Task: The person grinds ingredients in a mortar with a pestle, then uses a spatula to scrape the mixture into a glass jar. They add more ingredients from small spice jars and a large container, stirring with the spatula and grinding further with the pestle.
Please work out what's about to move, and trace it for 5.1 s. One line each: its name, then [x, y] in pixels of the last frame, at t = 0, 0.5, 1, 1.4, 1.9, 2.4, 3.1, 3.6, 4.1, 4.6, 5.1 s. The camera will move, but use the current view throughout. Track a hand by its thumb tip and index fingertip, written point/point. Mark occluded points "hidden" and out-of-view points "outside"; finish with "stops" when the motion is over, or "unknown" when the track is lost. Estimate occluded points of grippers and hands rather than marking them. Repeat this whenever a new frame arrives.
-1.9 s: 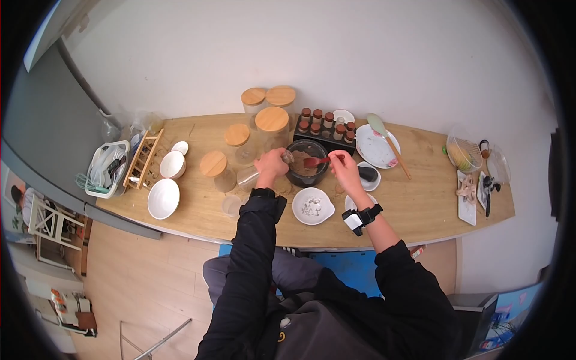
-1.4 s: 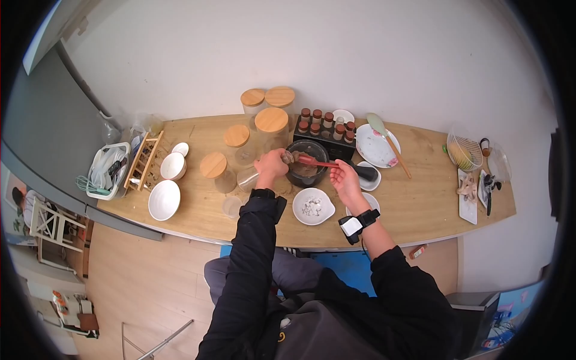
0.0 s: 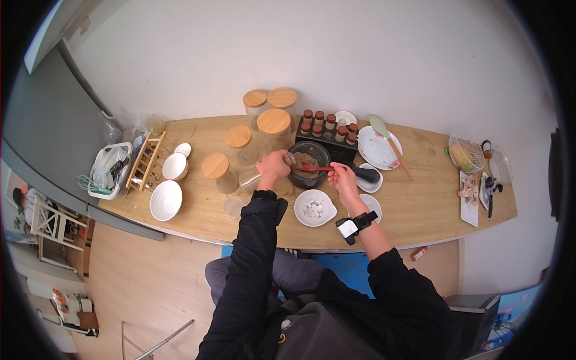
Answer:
red silicone spatula: [321, 168] [324, 163] [321, 163] [317, 153] [309, 147] [306, 147] [327, 149] [320, 161] [326, 156] [319, 151] [318, 143]
right hand: [336, 164]/[331, 164] [346, 163]/[340, 161] [342, 160]/[335, 158] [334, 142]/[328, 145] [319, 137]/[315, 140] [309, 140]/[307, 143] [335, 141]/[334, 142] [336, 152]/[333, 155] [347, 148]/[343, 150] [338, 140]/[334, 143] [332, 129]/[328, 132]

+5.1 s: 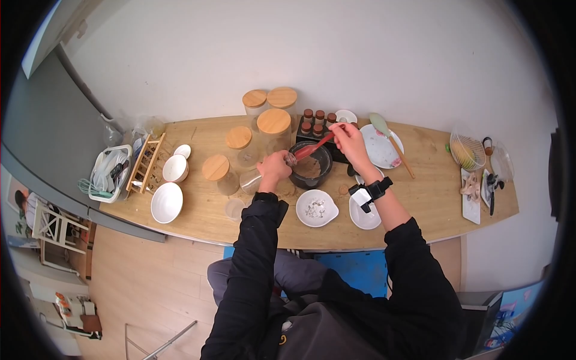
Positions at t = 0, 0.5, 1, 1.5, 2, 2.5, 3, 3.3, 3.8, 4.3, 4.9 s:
red silicone spatula: [320, 143] [326, 162] [322, 161] [327, 154] [316, 153] [328, 149] [322, 162] [327, 157] [317, 152] [332, 153] [321, 163]
right hand: [333, 129]/[329, 132] [338, 144]/[337, 149] [345, 154]/[337, 156] [353, 147]/[343, 148] [326, 152]/[319, 150] [338, 148]/[334, 144] [341, 151]/[335, 155] [350, 150]/[343, 152] [330, 148]/[324, 147] [336, 149]/[337, 147] [342, 160]/[335, 162]

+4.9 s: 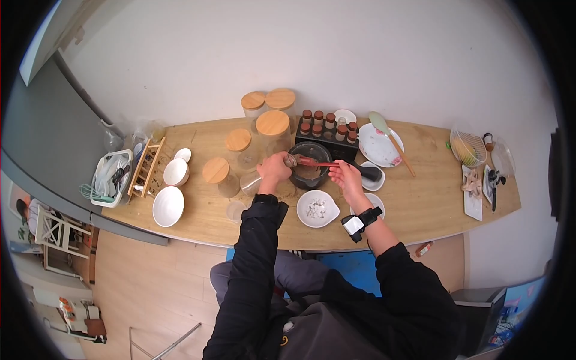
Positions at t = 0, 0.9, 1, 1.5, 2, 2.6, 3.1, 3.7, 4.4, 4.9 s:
red silicone spatula: [320, 164] [313, 159] [315, 157] [330, 162] [320, 171] [321, 170] [323, 164] [317, 163] [311, 148] [317, 145]
right hand: [341, 160]/[335, 162] [323, 163]/[318, 157] [324, 162]/[319, 157] [335, 152]/[336, 153] [324, 174]/[323, 171] [336, 173]/[331, 169] [341, 170]/[336, 165] [328, 171]/[325, 164] [318, 139]/[315, 142] [335, 130]/[327, 132]

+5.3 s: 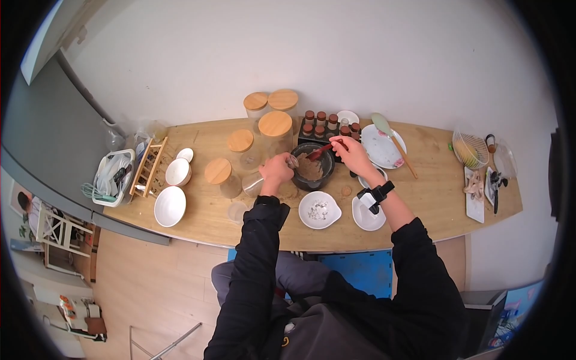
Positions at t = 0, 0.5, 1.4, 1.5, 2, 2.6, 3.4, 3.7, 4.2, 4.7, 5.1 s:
red silicone spatula: [325, 149] [324, 151] [323, 162] [322, 162] [330, 154] [318, 155] [323, 166] [327, 163] [317, 159] [325, 172] [323, 170]
right hand: [335, 143]/[332, 141] [336, 142]/[333, 143] [342, 151]/[336, 155] [342, 151]/[336, 155] [355, 145]/[347, 149] [332, 150]/[327, 150] [343, 161]/[337, 163] [351, 161]/[344, 161] [333, 165]/[331, 160] [336, 164]/[336, 164] [336, 169]/[333, 167]

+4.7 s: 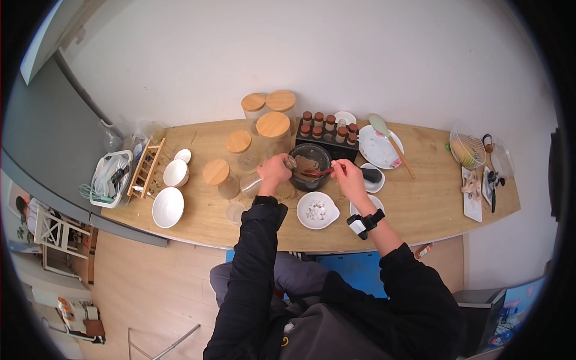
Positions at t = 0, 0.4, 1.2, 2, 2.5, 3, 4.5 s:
red silicone spatula: [323, 172] [321, 170] [326, 163] [327, 156] [319, 161] stops
right hand: [334, 164]/[334, 164] [334, 169]/[330, 168] [342, 168]/[337, 162] [333, 164]/[332, 156] [327, 168]/[325, 160] [325, 171]/[323, 163] [344, 163]/[337, 162]

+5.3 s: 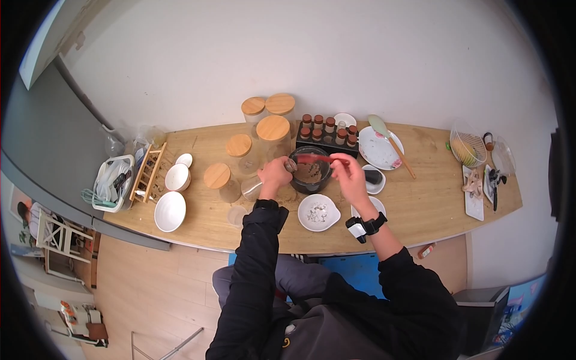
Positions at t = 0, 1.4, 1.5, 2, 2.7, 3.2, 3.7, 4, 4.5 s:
red silicone spatula: [321, 158] [319, 167] [316, 167] [328, 170] [320, 172] [318, 170] [332, 162] [322, 169] [324, 164]
right hand: [334, 164]/[331, 159] [334, 169]/[331, 164] [330, 171]/[327, 165] [333, 158]/[335, 160] [334, 174]/[330, 172] [330, 177]/[326, 170] [338, 167]/[338, 161] [335, 167]/[333, 165] [343, 166]/[338, 163]

